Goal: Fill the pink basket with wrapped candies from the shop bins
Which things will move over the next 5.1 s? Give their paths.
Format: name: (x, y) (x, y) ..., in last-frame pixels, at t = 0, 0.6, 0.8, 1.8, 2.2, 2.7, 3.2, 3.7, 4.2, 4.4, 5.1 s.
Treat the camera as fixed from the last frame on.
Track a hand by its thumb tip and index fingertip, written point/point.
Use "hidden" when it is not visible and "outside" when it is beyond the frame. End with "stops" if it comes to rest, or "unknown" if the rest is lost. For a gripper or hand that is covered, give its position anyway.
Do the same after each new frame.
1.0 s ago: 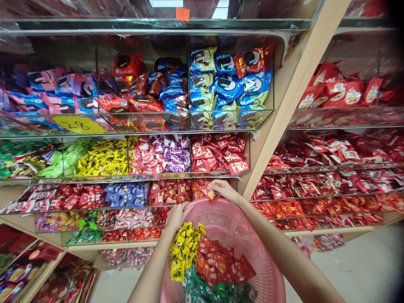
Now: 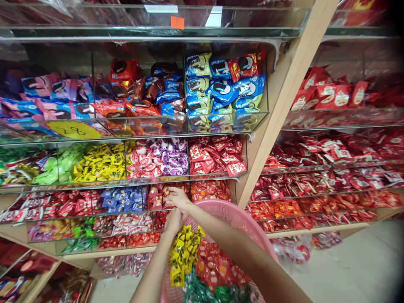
pink plastic basket: (220, 266) (219, 269) (218, 269) (206, 268) (206, 267) (205, 269) (206, 266) (204, 267) (203, 265) (204, 266) (204, 268)
red wrapped candy: hidden hidden hidden hidden hidden hidden (217, 192) (175, 206) (161, 196) hidden hidden
left hand: (185, 214)/(185, 214) (192, 210)/(192, 210) (190, 209)/(190, 207) (175, 217)/(173, 219) (175, 216)/(173, 218) (174, 216)/(171, 215) stops
right hand: (164, 197)/(166, 189) (253, 236)/(253, 218) (254, 238)/(252, 222) (240, 232)/(236, 219) (233, 209)/(231, 202) (211, 198)/(216, 187) (218, 189)/(217, 190) (177, 205)/(180, 202) (162, 200)/(162, 193) (189, 204)/(185, 203) (227, 192)/(225, 195)

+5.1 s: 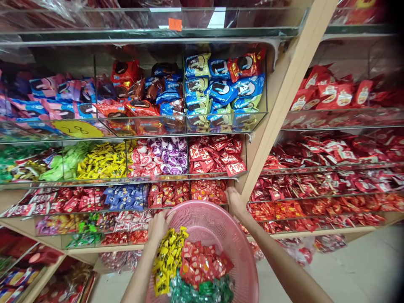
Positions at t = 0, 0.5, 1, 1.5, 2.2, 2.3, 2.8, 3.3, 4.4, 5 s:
red wrapped candy: hidden (218, 196) (206, 202) (207, 213) (188, 251) (187, 251) (186, 255) hidden hidden hidden
right hand: (226, 192)/(224, 194) (225, 194)/(227, 198) (213, 212)/(214, 211) (213, 225)/(211, 222) (196, 267)/(193, 267) (194, 267)/(192, 267) (194, 269)/(186, 266) (226, 195)/(223, 191) (219, 200)/(221, 202) (223, 192)/(222, 185)

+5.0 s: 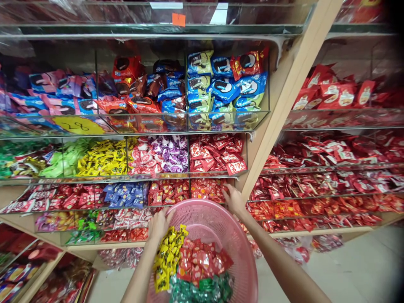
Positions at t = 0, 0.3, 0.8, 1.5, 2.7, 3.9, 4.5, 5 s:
red wrapped candy: (223, 189) (214, 197) (201, 220) (203, 248) (199, 245) hidden hidden hidden
right hand: (223, 191)/(223, 184) (218, 200)/(218, 195) (208, 223)/(208, 214) (208, 253)/(210, 255) (211, 245)/(195, 229) unknown

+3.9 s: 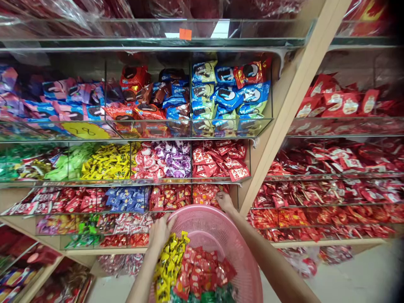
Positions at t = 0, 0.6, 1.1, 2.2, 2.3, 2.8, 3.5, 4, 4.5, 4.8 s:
red wrapped candy: hidden (215, 198) (213, 197) (229, 266) (230, 268) (234, 276) stops
red wrapped candy: hidden hidden hidden hidden hidden hidden hidden (216, 196) (205, 209) (200, 235)

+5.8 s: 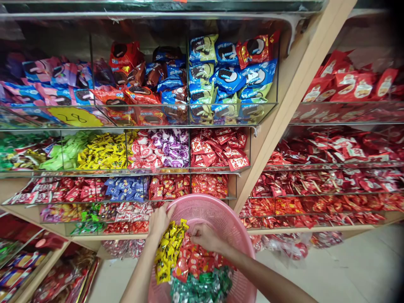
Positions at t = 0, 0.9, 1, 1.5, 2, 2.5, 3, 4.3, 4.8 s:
red wrapped candy: hidden hidden hidden (221, 184) (210, 215) (201, 241) (200, 241) hidden hidden
right hand: (193, 239)/(192, 242) (215, 182)/(215, 180) (214, 182)/(215, 181) (220, 179)/(222, 181) (204, 206)/(204, 207) (200, 250)/(199, 245) (202, 255)/(197, 243) (208, 232)/(203, 211) (215, 186)/(213, 183)

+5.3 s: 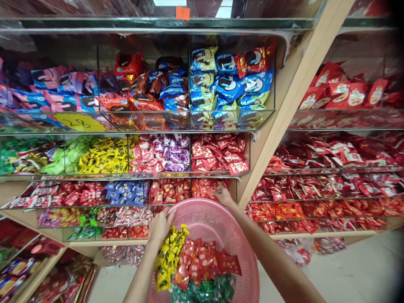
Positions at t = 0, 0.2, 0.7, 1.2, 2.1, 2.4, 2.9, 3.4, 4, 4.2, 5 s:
red wrapped candy: hidden hidden (220, 189) (210, 208) (219, 246) (217, 249) (214, 252) (213, 250) hidden hidden hidden
right hand: (214, 192)/(214, 190) (213, 195)/(214, 192) (219, 189)/(221, 190) (214, 200)/(214, 201) (229, 258)/(220, 251) (228, 265)/(218, 257) (227, 266)/(213, 255) (226, 266)/(208, 247) (213, 192)/(217, 194) (213, 190)/(218, 192) (213, 190)/(217, 191)

